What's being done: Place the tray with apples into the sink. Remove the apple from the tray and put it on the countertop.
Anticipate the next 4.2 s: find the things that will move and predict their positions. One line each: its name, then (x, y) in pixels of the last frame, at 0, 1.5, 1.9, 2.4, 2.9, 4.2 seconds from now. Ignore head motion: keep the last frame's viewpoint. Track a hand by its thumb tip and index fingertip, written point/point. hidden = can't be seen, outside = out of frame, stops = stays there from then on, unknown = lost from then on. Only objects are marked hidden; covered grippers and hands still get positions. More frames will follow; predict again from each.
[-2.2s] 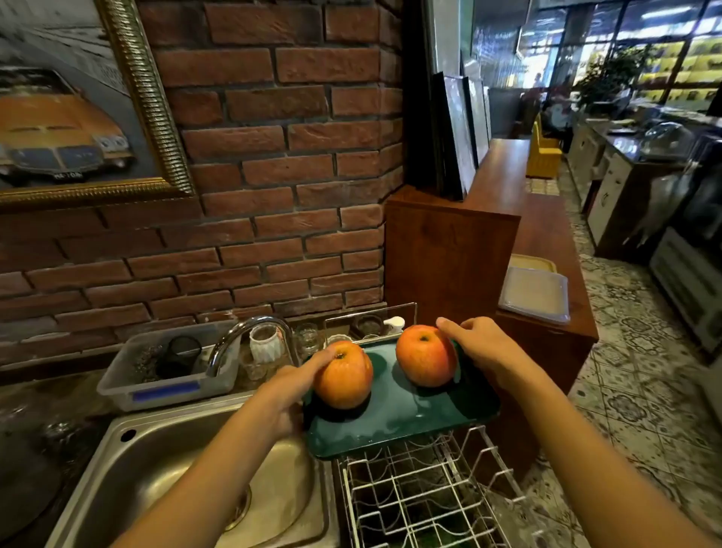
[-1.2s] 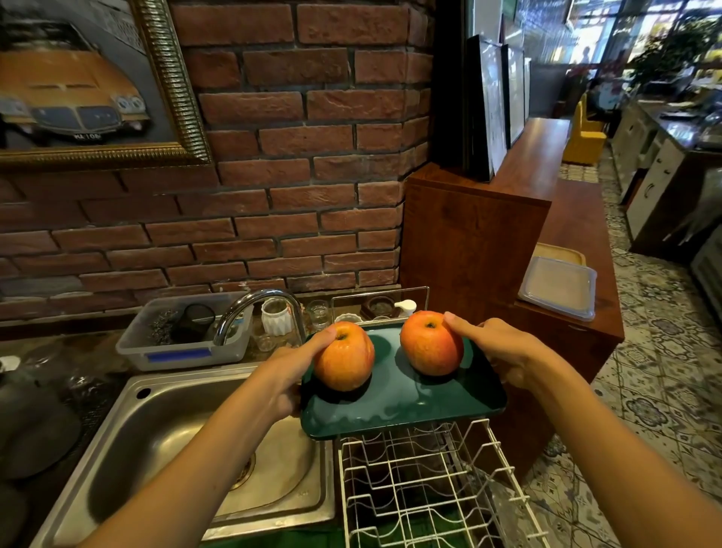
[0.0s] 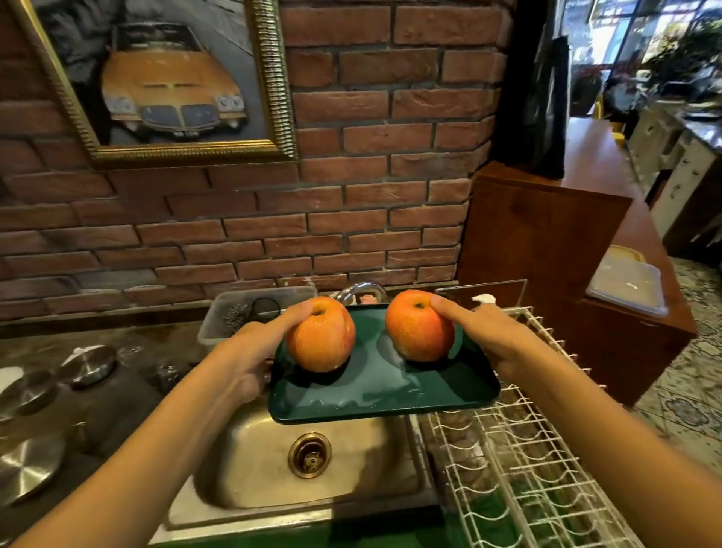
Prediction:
dark green rectangular tray: (381, 367) (315, 432) (315, 437) (317, 446) stops
yellow-orange apple: (320, 334) (281, 430) (283, 440) (286, 444) (286, 451) (292, 444)
red-orange apple: (420, 325) (340, 416) (337, 423) (341, 436) stops
left hand: (319, 306)/(299, 324) (275, 411)/(267, 417) (278, 418)/(271, 428) (283, 426)/(275, 430) (283, 433)/(277, 437) (309, 452)/(285, 416)
right hand: (427, 298)/(446, 322) (344, 402)/(364, 401) (342, 417)/(356, 413) (343, 427)/(369, 423) (341, 427)/(366, 429) (372, 500)/(395, 486)

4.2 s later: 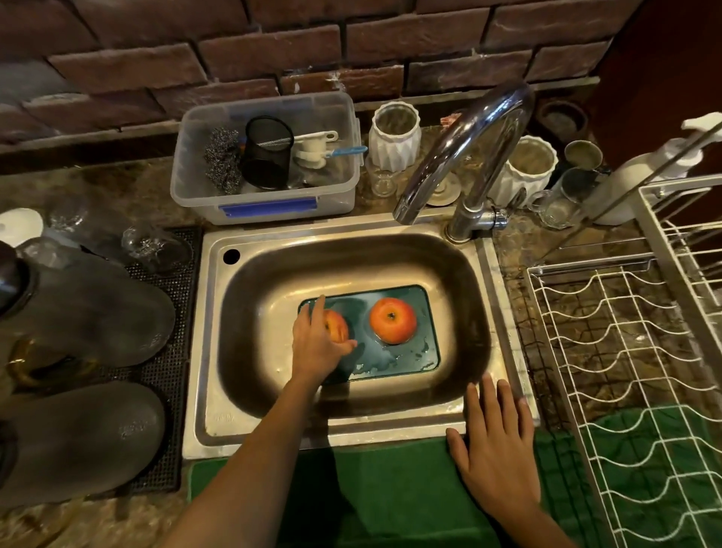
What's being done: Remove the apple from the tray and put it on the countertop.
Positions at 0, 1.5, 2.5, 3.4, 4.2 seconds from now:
yellow-orange apple: (333, 328) (168, 507) (168, 530) stops
red-orange apple: (393, 320) (393, 320) (393, 320) (397, 316) (269, 490)
left hand: (357, 344)/(320, 297) (197, 527)/(134, 495) (392, 341)/(354, 294) (415, 337)/(382, 295) (305, 509)/(228, 474)

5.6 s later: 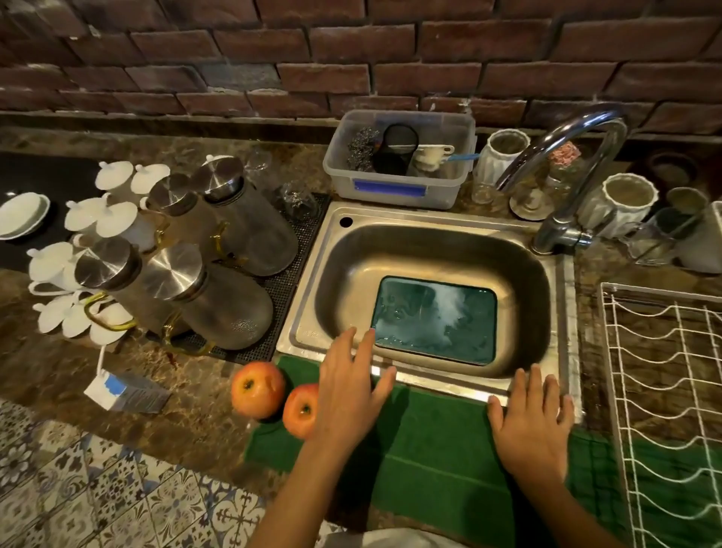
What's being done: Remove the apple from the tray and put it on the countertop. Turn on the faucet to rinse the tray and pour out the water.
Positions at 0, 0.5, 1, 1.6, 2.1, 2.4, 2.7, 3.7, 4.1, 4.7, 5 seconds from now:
dark green rectangular tray: (434, 320) (434, 320) (434, 320) (434, 320) (434, 320) (434, 320) (434, 320) (433, 311) (428, 305) (435, 295) (436, 294)
chrome faucet handle: (582, 238) (582, 238) (582, 238) (584, 240) (587, 238) (588, 237) (586, 238) (599, 236) stops
left hand: (391, 365)/(371, 329) (416, 363)/(402, 336) (413, 364)/(402, 333) (412, 364)/(403, 334) (411, 363)/(401, 333) (411, 363)/(401, 332) (410, 357)/(399, 327) (369, 317)/(381, 311) (365, 305)/(378, 297) stops
right hand: (495, 399)/(524, 380) (495, 402)/(525, 380) (560, 259)/(581, 254) (610, 205)/(601, 220) (617, 210)/(601, 221) (619, 210)/(599, 221) (619, 212)/(603, 222) (497, 332)/(487, 327) (491, 330)/(482, 323) (500, 301)/(489, 296) (500, 297)/(490, 292)

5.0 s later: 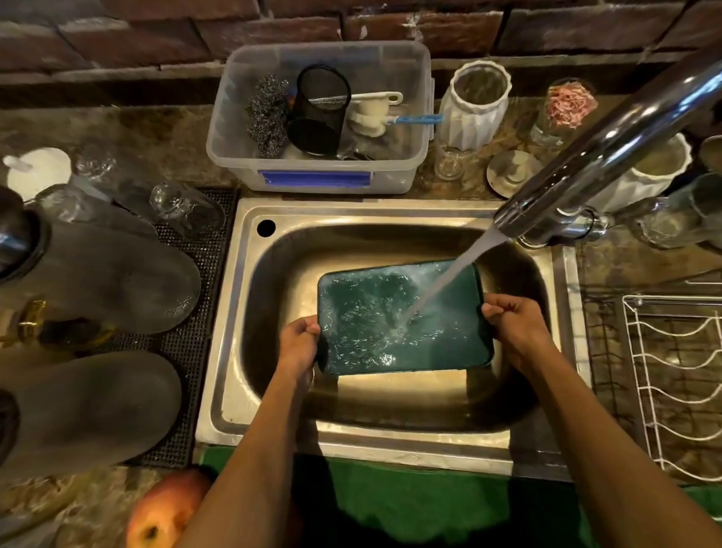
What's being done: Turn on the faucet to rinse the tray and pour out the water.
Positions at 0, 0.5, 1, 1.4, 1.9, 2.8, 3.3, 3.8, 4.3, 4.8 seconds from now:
dark green rectangular tray: (404, 319) (396, 319) (391, 307) (395, 308) (399, 313) (403, 300) (412, 303) (400, 304) (397, 311) (411, 308)
left hand: (315, 331)/(327, 328) (307, 321)/(322, 315) (297, 312)/(313, 300) (303, 327)/(318, 320) (306, 309)/(322, 307) (310, 316)/(327, 314) (322, 315)/(336, 314) (315, 294)/(331, 281) (305, 318)/(319, 314) (320, 314)/(333, 314)
right hand: (484, 306)/(471, 300) (477, 328)/(466, 323) (475, 320)/(462, 316) (475, 287)/(463, 284) (481, 303)/(469, 311) (486, 287)/(473, 286) (497, 280)/(483, 292) (488, 317)/(477, 325) (481, 297)/(471, 305) (501, 295)/(485, 294)

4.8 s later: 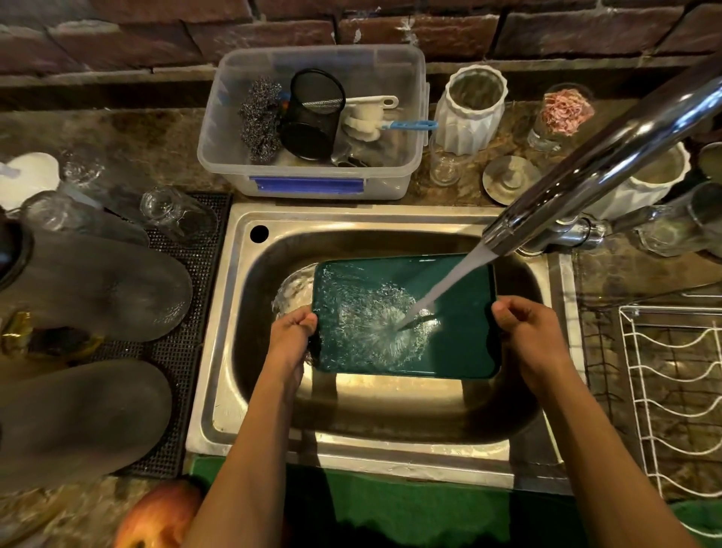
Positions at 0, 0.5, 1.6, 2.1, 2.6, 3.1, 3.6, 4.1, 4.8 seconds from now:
dark green rectangular tray: (405, 316) (397, 305) (406, 315) (398, 314) (394, 332) stops
chrome faucet handle: (611, 226) (611, 226) (611, 226) (611, 226) (611, 226) (611, 226) (611, 226) (611, 226) (595, 232)
left hand: (313, 321)/(327, 321) (310, 287)/(322, 272) (312, 313)/(325, 304) (308, 298)/(322, 299) (316, 331)/(321, 332) (317, 331)/(320, 331) (308, 323)/(302, 322) (396, 423)/(376, 393) (390, 470)/(375, 418)
right hand: (496, 303)/(480, 302) (487, 322)/(472, 328) (498, 311)/(482, 309) (488, 317)/(475, 327) (472, 327)/(463, 330) (466, 329)/(463, 330) (472, 331)/(465, 330) (569, 295)/(564, 296) (635, 209)/(607, 220)

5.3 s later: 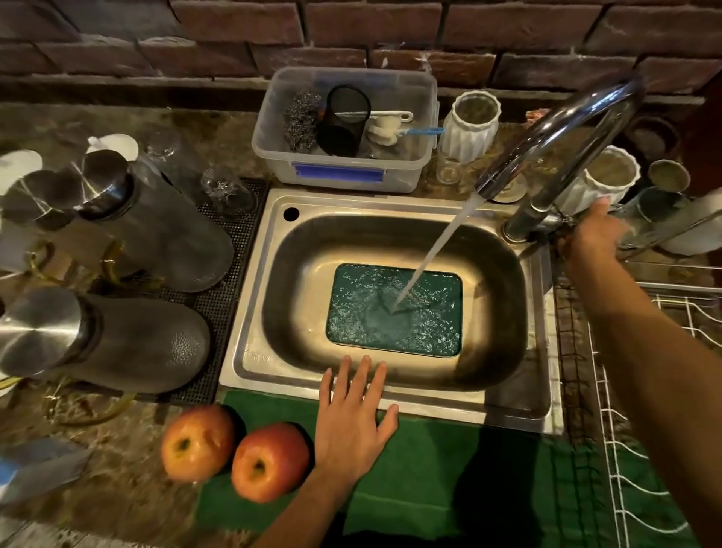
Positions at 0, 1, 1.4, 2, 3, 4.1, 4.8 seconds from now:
dark green rectangular tray: (395, 310) (395, 310) (395, 310) (395, 310) (394, 313) (399, 315) (402, 328)
left hand: (391, 409)/(380, 368) (392, 410)/(380, 370) (393, 409)/(381, 370) (366, 312)/(351, 294) (323, 310)/(332, 307) (315, 315)/(321, 311) (320, 314)/(316, 323)
right hand: (599, 197)/(585, 211) (603, 201)/(588, 216) (598, 200)/(595, 218) (505, 259)/(490, 266) (461, 312)/(453, 315) (474, 317)/(465, 317) (477, 306)/(479, 334)

